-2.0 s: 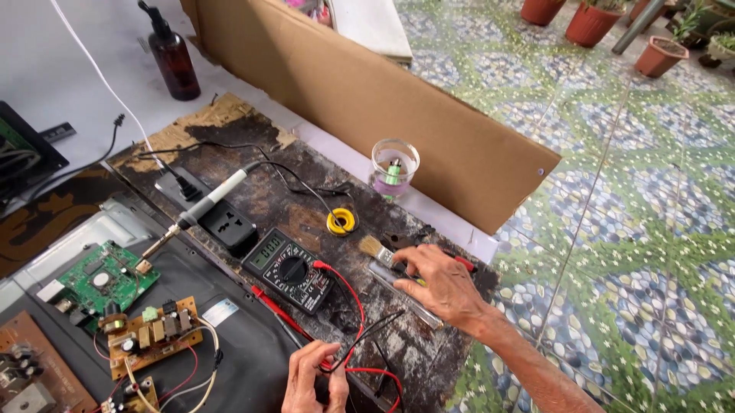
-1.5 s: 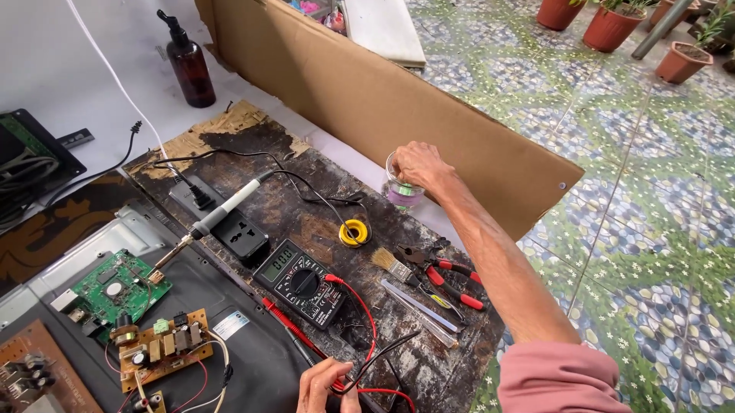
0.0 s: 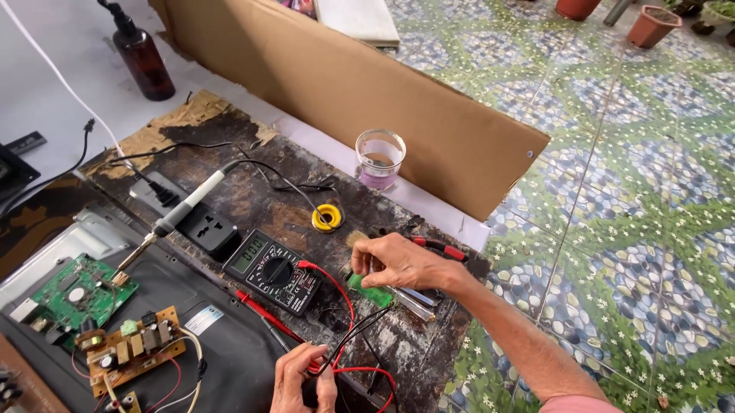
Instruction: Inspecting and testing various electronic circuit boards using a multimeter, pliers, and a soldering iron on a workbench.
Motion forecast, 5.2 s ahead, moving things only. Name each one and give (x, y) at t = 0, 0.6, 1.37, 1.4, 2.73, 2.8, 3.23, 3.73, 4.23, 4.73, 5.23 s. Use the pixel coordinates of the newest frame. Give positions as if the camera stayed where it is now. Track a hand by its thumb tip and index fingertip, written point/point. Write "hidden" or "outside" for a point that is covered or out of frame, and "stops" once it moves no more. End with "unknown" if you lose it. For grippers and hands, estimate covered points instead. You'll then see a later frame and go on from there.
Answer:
clear plastic cup with purple base: (379, 158) (379, 158) (379, 158) (379, 158) (389, 169) (389, 169) (390, 168) (391, 168) (386, 169) (384, 170) (388, 162)
translucent glue stick: (416, 295) (392, 287) stops
left hand: (324, 368)/(326, 349) (332, 367)/(330, 349) (334, 357)/(331, 344) (334, 355)/(331, 342) (335, 354)/(331, 340) (335, 353)/(331, 340) (339, 348)/(337, 336) unknown
right hand: (363, 284)/(363, 275) (418, 315)/(417, 304) (400, 188)/(409, 147) (395, 183)/(404, 140) (406, 195)/(405, 188) (405, 195)/(405, 188) (404, 196)/(405, 188) (405, 195)/(405, 187) (407, 194)/(405, 190) (407, 194)/(403, 191) (397, 189)/(401, 181)

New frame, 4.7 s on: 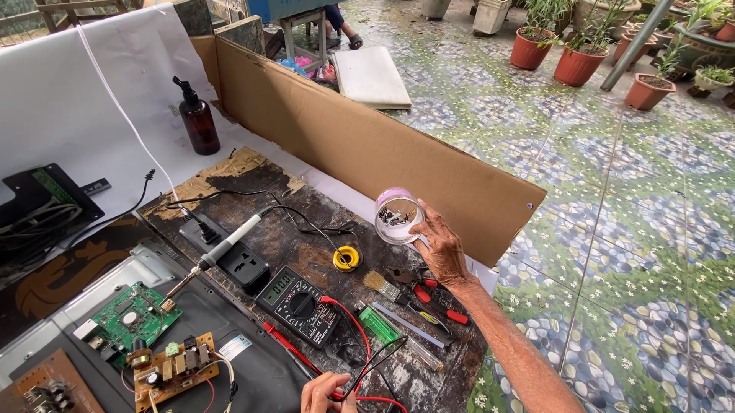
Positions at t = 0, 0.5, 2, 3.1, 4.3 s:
black multimeter probe with lead: hidden (305, 368) (318, 375) (312, 364) (287, 399)
left hand: (350, 394)/(349, 378) (352, 393)/(352, 379) (303, 403)/(303, 375) (296, 408)/(278, 387) (299, 403)/(313, 387)
right hand: (419, 238)/(415, 234) (410, 232)/(413, 226) outside/(349, 374) (327, 380)/(333, 367) (357, 408)/(360, 395)

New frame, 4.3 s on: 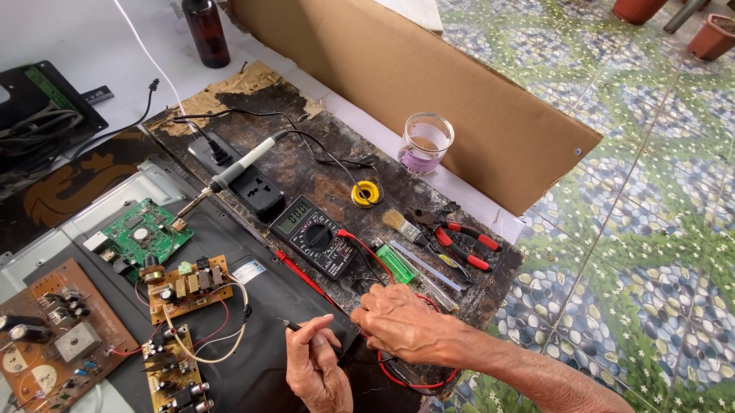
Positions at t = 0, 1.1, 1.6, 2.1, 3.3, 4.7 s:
red multimeter probe with lead: (297, 271) (340, 319) (342, 314) (341, 312) (385, 196) (325, 193)
black multimeter probe with lead: (301, 330) (320, 323) (324, 317) (324, 317) (369, 205) (326, 205)
yellow solder spool: (365, 193) (365, 193) (363, 193) (387, 187) (391, 191) (391, 191)
left hand: (313, 334)/(327, 321) (332, 319)/(347, 316) (343, 318)/(350, 300) (342, 319)/(351, 300) (362, 335)/(358, 308) (414, 371)/(402, 356)
right hand: (369, 342)/(373, 331) (376, 383)/(388, 374) (350, 212)/(364, 174) (383, 200)/(380, 180) (377, 239)/(366, 242) (361, 253)/(353, 250)

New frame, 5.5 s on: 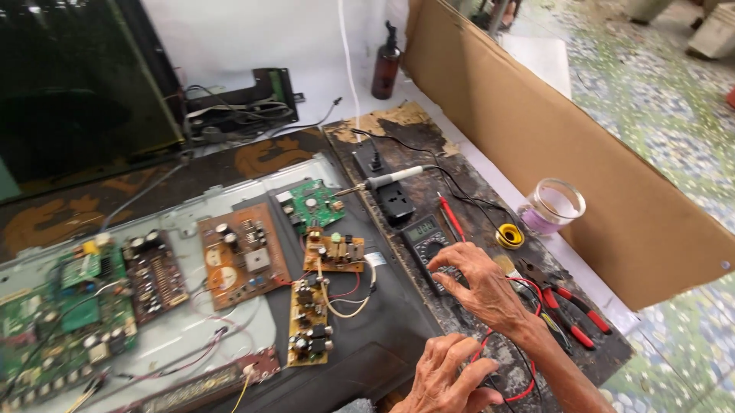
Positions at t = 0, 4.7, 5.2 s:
left hand: (499, 399)/(491, 362) outside/(156, 399) unknown
right hand: (437, 276)/(432, 271) (600, 353)/(606, 345) (619, 402)/(611, 400)

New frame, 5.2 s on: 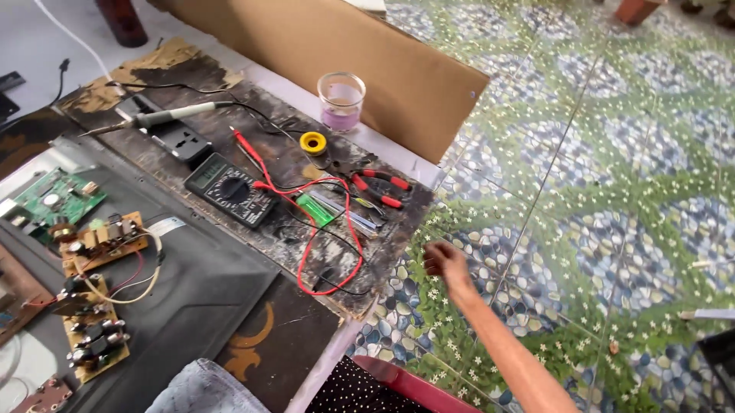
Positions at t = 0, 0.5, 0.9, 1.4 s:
light grey rag: hidden (385, 288) (484, 263) (248, 384)
right hand: (427, 248)/(426, 249) (383, 294)/(379, 295) (503, 241)/(491, 230) (260, 396)/(256, 352)

